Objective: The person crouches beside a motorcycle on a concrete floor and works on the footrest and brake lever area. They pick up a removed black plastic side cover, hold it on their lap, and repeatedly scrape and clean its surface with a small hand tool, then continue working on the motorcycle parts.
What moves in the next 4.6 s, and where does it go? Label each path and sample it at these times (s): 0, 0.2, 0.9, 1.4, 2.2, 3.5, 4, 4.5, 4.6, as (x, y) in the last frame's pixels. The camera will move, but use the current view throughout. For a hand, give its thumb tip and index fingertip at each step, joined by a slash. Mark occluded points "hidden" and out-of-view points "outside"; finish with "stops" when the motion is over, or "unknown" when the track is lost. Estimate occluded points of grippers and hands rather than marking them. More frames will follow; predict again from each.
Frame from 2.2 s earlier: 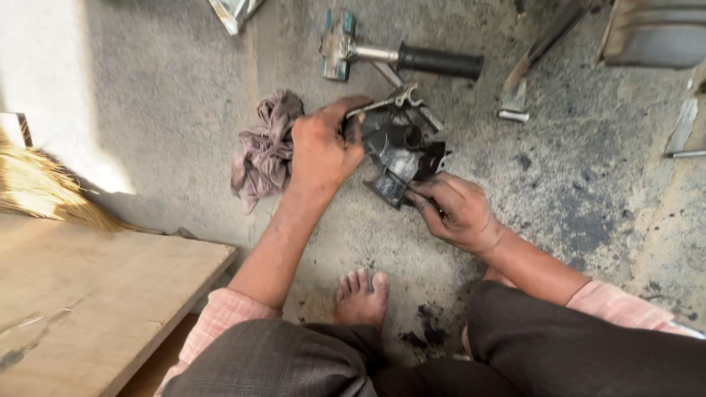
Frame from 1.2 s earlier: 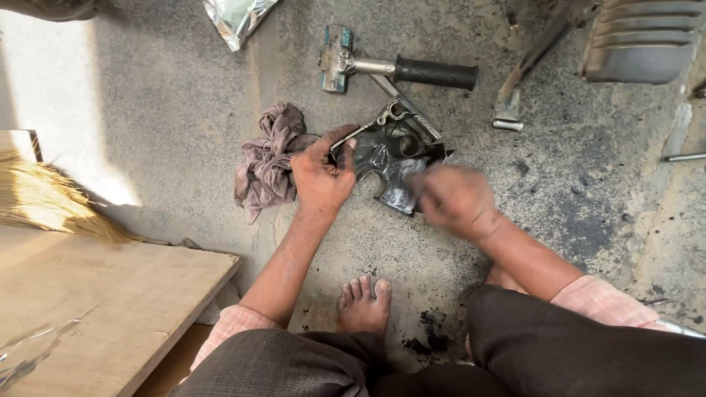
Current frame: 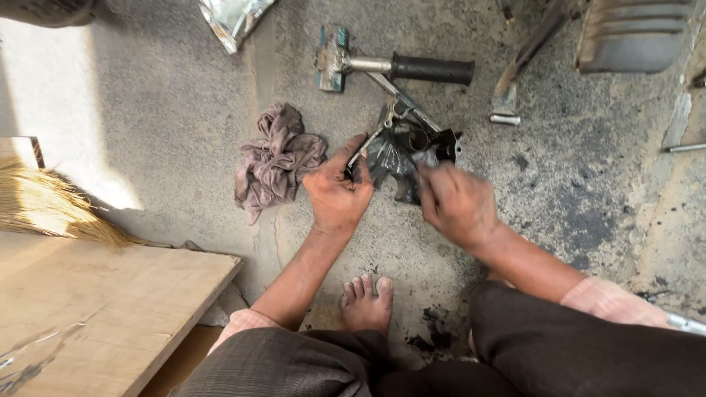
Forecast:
black plastic side cover: (402, 153) (404, 152) (404, 154) (412, 153) (405, 151) (387, 162) (397, 162) (422, 161) (422, 161)
small metal scraper knife: (421, 176) (407, 179) (418, 174) (414, 188) hidden hidden (487, 165) outside outside
left hand: (359, 156)/(358, 134) (360, 155)/(358, 132) (362, 155)/(359, 137) (372, 175)/(367, 141) (361, 152)/(364, 138) (353, 143)/(363, 141) (345, 151)/(347, 127) (283, 159)/(278, 146) (279, 160)/(277, 147)
right hand: (420, 182)/(425, 181) (415, 188)/(417, 184) (417, 180)/(415, 181) (416, 187)/(414, 179) (421, 185)/(406, 175) (414, 156)/(399, 153) (517, 169)/(512, 159) outside outside

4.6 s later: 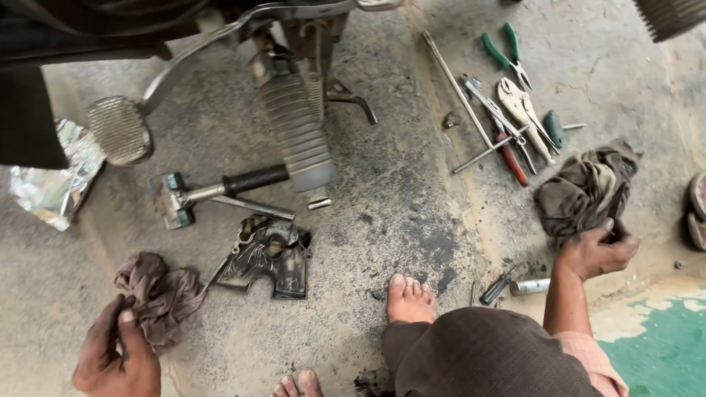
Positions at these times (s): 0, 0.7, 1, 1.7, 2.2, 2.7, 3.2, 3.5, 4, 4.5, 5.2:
black plastic side cover: (267, 255) (267, 255) (267, 255) (268, 262) (255, 297) (258, 297) (260, 294) (259, 301) (260, 306) (269, 315) (269, 310)
small metal scraper knife: (618, 215) (564, 242) (569, 241) (464, 235) (315, 255) (298, 247) (297, 250) (307, 273) (293, 273) (296, 273) (276, 280)
left hand: (125, 318)/(120, 305) (123, 320)/(120, 310) (128, 320)/(121, 308) (228, 289)/(207, 266) (194, 298)/(198, 268) (200, 288)/(201, 269) (201, 287)/(205, 268) (200, 290)/(209, 267) (211, 294)/(215, 277) (213, 315)/(218, 294) (212, 313)/(211, 298)
right hand: (606, 221)/(612, 224) (553, 239)/(553, 239) (563, 240)/(566, 240) (483, 243)/(475, 241) (334, 251)/(333, 240) (297, 255)/(294, 245) (297, 254)/(292, 245) (312, 278)/(295, 271) (298, 280)/(287, 271) (305, 274)/(297, 269) (280, 291)/(261, 286)

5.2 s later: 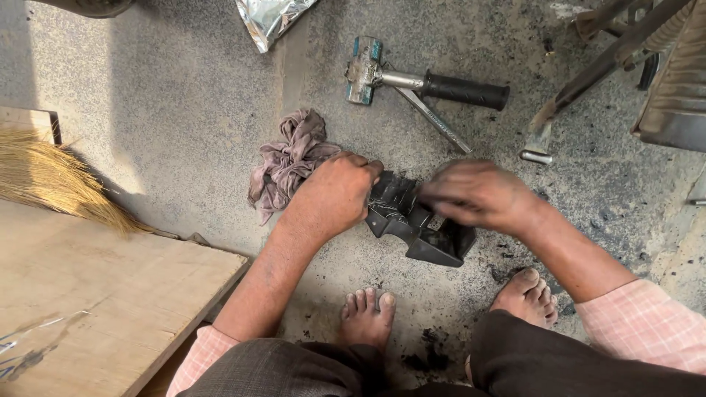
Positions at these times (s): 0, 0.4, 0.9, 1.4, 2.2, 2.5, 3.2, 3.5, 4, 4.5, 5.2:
black plastic side cover: (415, 221) (411, 228) (410, 222) (412, 224) (411, 224) (414, 227) (408, 225) (407, 227) (399, 235) (394, 238) (392, 235)
small metal scraper knife: (439, 198) (438, 204) (453, 179) (432, 187) (443, 172) (430, 186) (436, 149) (432, 182) (428, 178) (411, 172) (415, 171)
right hand: (436, 211)/(421, 195) (437, 217)/(423, 201) (447, 184)/(442, 168) (427, 205)/(417, 186) (445, 171)/(443, 162) (423, 195)/(421, 184) (427, 160)/(425, 158) (425, 182)/(426, 172) (428, 182)/(414, 174) (417, 175)/(411, 174) (421, 178)/(414, 175)

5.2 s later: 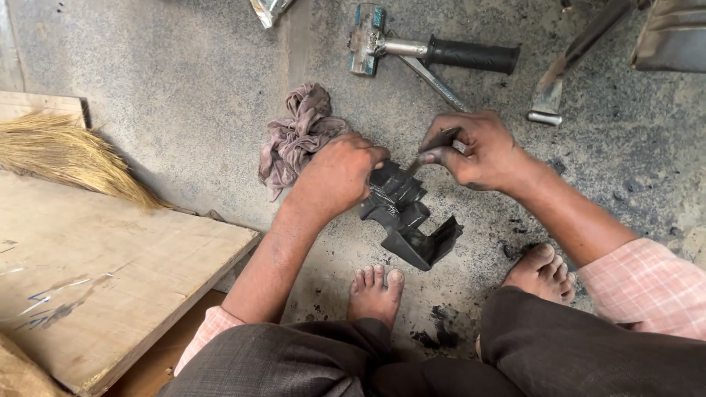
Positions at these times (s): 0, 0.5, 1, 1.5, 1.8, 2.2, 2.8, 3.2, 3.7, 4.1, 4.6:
black plastic side cover: (406, 215) (404, 213) (404, 213) (405, 211) (405, 209) (399, 210) (398, 213) (399, 212) (396, 214) (392, 217) (398, 214)
small metal scraper knife: (430, 149) (432, 152) (433, 153) (429, 154) (428, 153) (437, 148) (433, 154) (439, 154) outside outside outside
left hand: (368, 173)/(382, 160) (361, 172)/(378, 156) (357, 176)/(377, 156) (356, 173)/(374, 155) (355, 171)/(372, 156) (352, 171)/(372, 156) (353, 173)/(372, 154) (349, 175)/(369, 155) (355, 181)/(370, 163) (355, 175)/(370, 161) (362, 172)/(376, 157)
right hand: (436, 156)/(429, 153) (444, 156)/(434, 152) (439, 156)/(433, 154) (442, 156)/(429, 158) (430, 154)/(427, 156) (449, 146)/(445, 143) (443, 157)/(432, 157) (450, 158)/(441, 162) outside outside outside

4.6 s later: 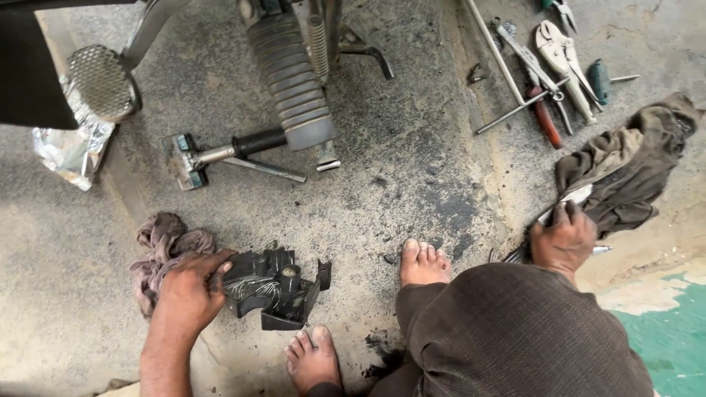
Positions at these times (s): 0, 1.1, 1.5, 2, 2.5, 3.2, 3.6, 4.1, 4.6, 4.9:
black plastic side cover: (276, 286) (273, 283) (256, 275) (303, 281) (412, 171) (417, 173) (415, 161) (383, 150) (384, 156) (381, 158)
small metal scraper knife: (565, 206) (636, 242) (605, 196) (560, 127) (510, 128) (496, 150) (490, 158) (492, 151) (444, 151) (439, 152)
left hand: (224, 269)/(231, 250) (222, 267)/(227, 251) (203, 246)/(211, 229) (260, 245)/(293, 205) (361, 174)/(358, 157) (383, 172)/(377, 145) (386, 169)/(393, 125) (347, 139)/(375, 113) (355, 137)/(364, 117) (356, 142)/(361, 118)
right hand: (546, 220)/(562, 204) (629, 228)/(619, 224) (613, 156)/(602, 156) (567, 127)/(581, 128) (519, 139)/(528, 126) (505, 159)/(508, 147) (495, 164)/(499, 145) (506, 169)/(505, 155) (450, 157)/(457, 150) (438, 155)/(448, 148)

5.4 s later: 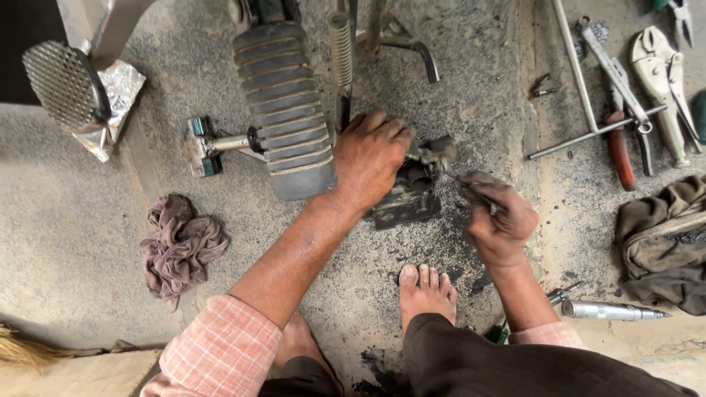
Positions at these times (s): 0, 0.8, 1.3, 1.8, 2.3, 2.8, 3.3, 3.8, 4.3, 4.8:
black plastic side cover: (413, 184) (411, 183) (412, 177) (412, 181) (430, 159) (430, 166) (439, 164) (457, 162) (458, 166) (452, 170)
small metal scraper knife: (474, 189) (475, 189) (473, 194) (477, 185) (498, 178) (513, 191) (506, 189) (545, 194) (502, 176) (528, 188)
left hand: (391, 153)/(408, 131) (379, 154)/(403, 130) (381, 150)/(404, 127) (382, 150)/(406, 128) (371, 149)/(388, 114) (378, 145)/(393, 116) (384, 146)/(409, 118) (457, 118)/(475, 109) (473, 115)/(478, 109) (465, 114)/(472, 109)
right hand: (476, 195)/(477, 191) (470, 192)/(471, 187) (476, 200)/(485, 199) (475, 191)/(484, 193) (487, 183)/(490, 171) (495, 190)/(495, 187) (496, 193)/(501, 183) (533, 196)/(536, 180) (512, 202)/(504, 180) (533, 196)/(531, 180)

